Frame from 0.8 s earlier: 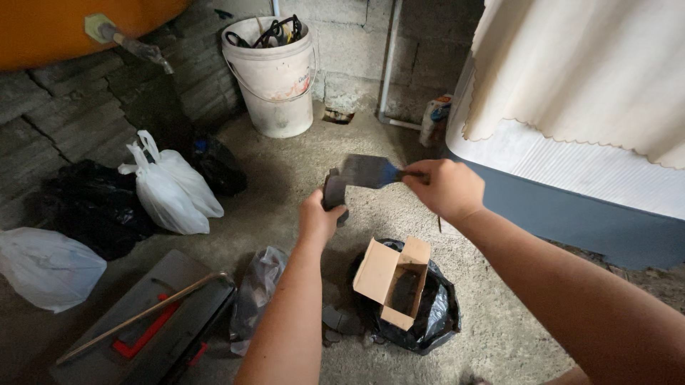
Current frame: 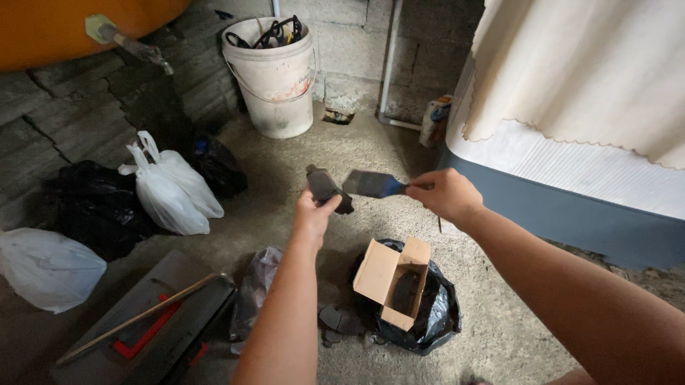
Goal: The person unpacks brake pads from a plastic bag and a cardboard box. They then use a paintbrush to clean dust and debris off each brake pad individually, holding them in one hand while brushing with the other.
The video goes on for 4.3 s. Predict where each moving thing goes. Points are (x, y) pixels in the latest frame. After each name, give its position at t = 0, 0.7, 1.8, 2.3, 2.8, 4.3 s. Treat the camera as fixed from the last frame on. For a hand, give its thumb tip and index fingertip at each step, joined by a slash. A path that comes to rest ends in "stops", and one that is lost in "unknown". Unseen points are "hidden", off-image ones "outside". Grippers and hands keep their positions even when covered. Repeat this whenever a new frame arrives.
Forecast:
blue-handled paintbrush: (387, 185) (426, 178) (444, 190) (460, 186) (480, 186) (463, 183)
dark gray brake pad: (326, 188) (323, 278) (332, 324) stops
dark gray brake pad: (405, 291) (405, 291) (405, 291) (405, 291) hidden (410, 227)
left hand: (340, 196)/(330, 185) (331, 285)/(318, 276) (331, 329)/(310, 309) (343, 264)/(339, 263) (396, 270)/(396, 269) (405, 229)/(401, 242)
right hand: (405, 191)/(411, 185) (450, 186)/(454, 181) (470, 198)/(473, 193) (487, 196)/(488, 191) (507, 197)/(508, 195) (489, 195)/(490, 193)

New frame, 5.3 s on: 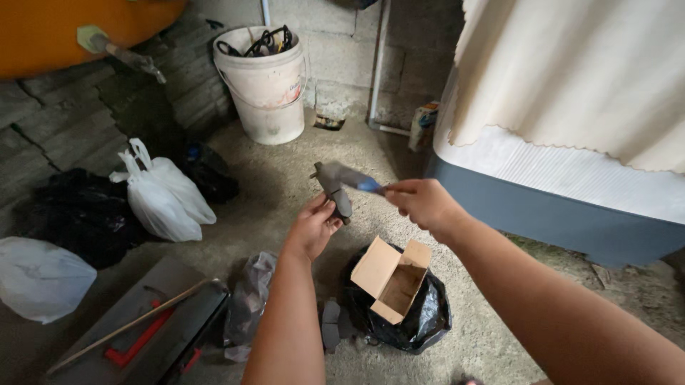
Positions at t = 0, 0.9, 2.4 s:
dark gray brake pad: (333, 192) (316, 190) (329, 202)
left hand: (332, 202)/(338, 192) (316, 202)/(319, 190) (324, 210)/(331, 199)

